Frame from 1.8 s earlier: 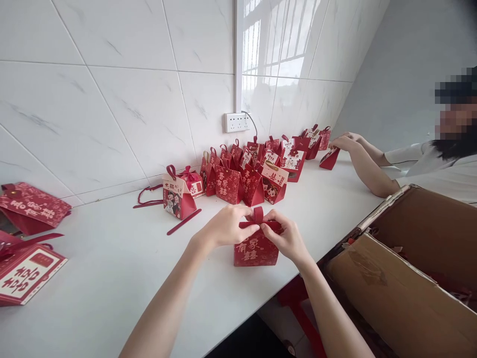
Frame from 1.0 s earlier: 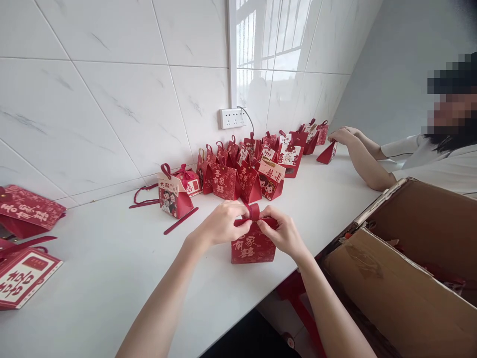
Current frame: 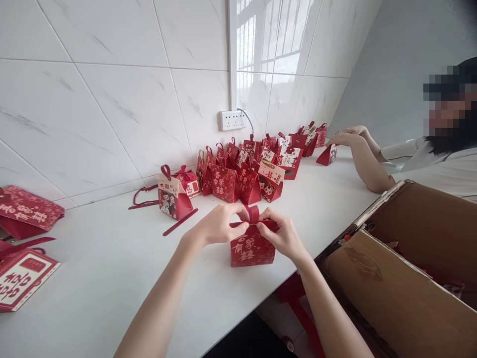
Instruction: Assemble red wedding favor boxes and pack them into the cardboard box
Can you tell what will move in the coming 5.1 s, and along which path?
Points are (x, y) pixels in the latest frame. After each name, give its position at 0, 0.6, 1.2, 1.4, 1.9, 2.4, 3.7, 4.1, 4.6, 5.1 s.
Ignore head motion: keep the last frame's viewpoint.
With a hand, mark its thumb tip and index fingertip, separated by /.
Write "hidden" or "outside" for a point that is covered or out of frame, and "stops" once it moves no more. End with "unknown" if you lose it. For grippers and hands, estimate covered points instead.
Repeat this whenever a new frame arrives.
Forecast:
red triangular favor box with gold characters: (253, 246) (252, 245) (252, 245) (252, 246) (252, 246) (252, 246) (254, 261) (259, 259) (264, 266) (290, 259)
left hand: (245, 224)/(249, 225) (243, 224)/(250, 221) (256, 224)/(255, 225) (259, 217)/(254, 216) (256, 210)/(256, 217) (259, 209)/(260, 211) (262, 225)/(261, 218) (269, 217)/(265, 207) (271, 219)/(269, 210) (298, 205)/(289, 213)
right hand: (259, 223)/(259, 226) (259, 223)/(259, 226) (259, 224)/(260, 227) (259, 224)/(258, 227) (259, 225)/(260, 228) (259, 225)/(260, 228) (259, 232)/(261, 235) (278, 240)/(273, 209) (266, 229)/(268, 238) (295, 215)/(293, 227)

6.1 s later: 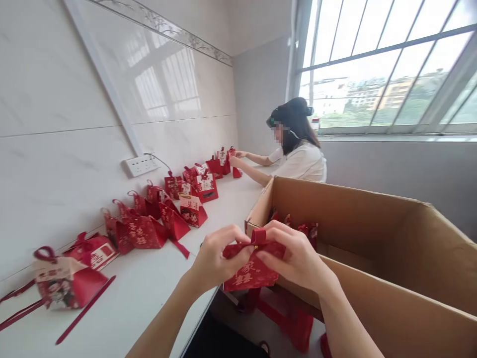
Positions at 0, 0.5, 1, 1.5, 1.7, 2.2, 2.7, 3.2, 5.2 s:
red triangular favor box with gold characters: (251, 266) (334, 239) (391, 221) (342, 218) (335, 214) (293, 214) (297, 214) (319, 226) hidden
left hand: (251, 246)/(251, 251) (276, 249)/(285, 239) (273, 247)/(279, 237) (274, 249)/(280, 238) (275, 248)/(281, 237) (296, 205)/(292, 195) (299, 205)/(299, 204) (302, 220)/(300, 210) unknown

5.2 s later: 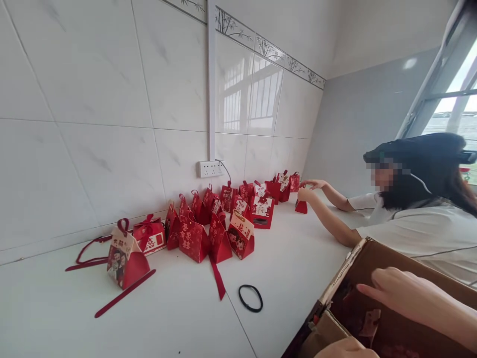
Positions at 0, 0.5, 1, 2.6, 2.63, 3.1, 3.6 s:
red square favor box with ribbon bow: hidden outside outside hidden hidden (151, 343) (157, 348)

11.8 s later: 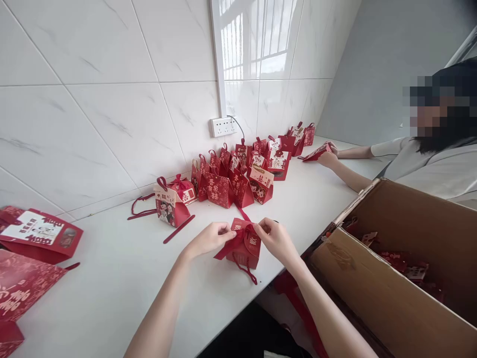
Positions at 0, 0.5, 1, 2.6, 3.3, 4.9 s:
left hand: (239, 231)/(225, 239) (232, 221)/(225, 232) (232, 221)/(225, 233) (247, 228)/(243, 231) (251, 233)/(249, 231) (218, 223)/(218, 233)
right hand: (254, 223)/(261, 234) (260, 230)/(266, 243) (260, 233)/(266, 245) (236, 256)/(244, 267) (256, 227)/(269, 244) (254, 259)/(259, 218)

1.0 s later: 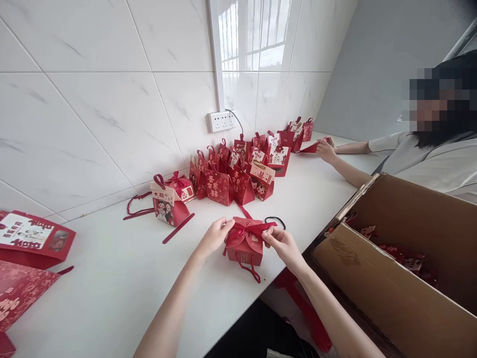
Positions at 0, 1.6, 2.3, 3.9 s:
left hand: (234, 218)/(227, 231) (250, 226)/(245, 229) (254, 230)/(251, 228) (219, 221)/(219, 231)
right hand: (263, 230)/(269, 243) (239, 254)/(247, 265) (259, 224)/(272, 242) (257, 257)/(261, 215)

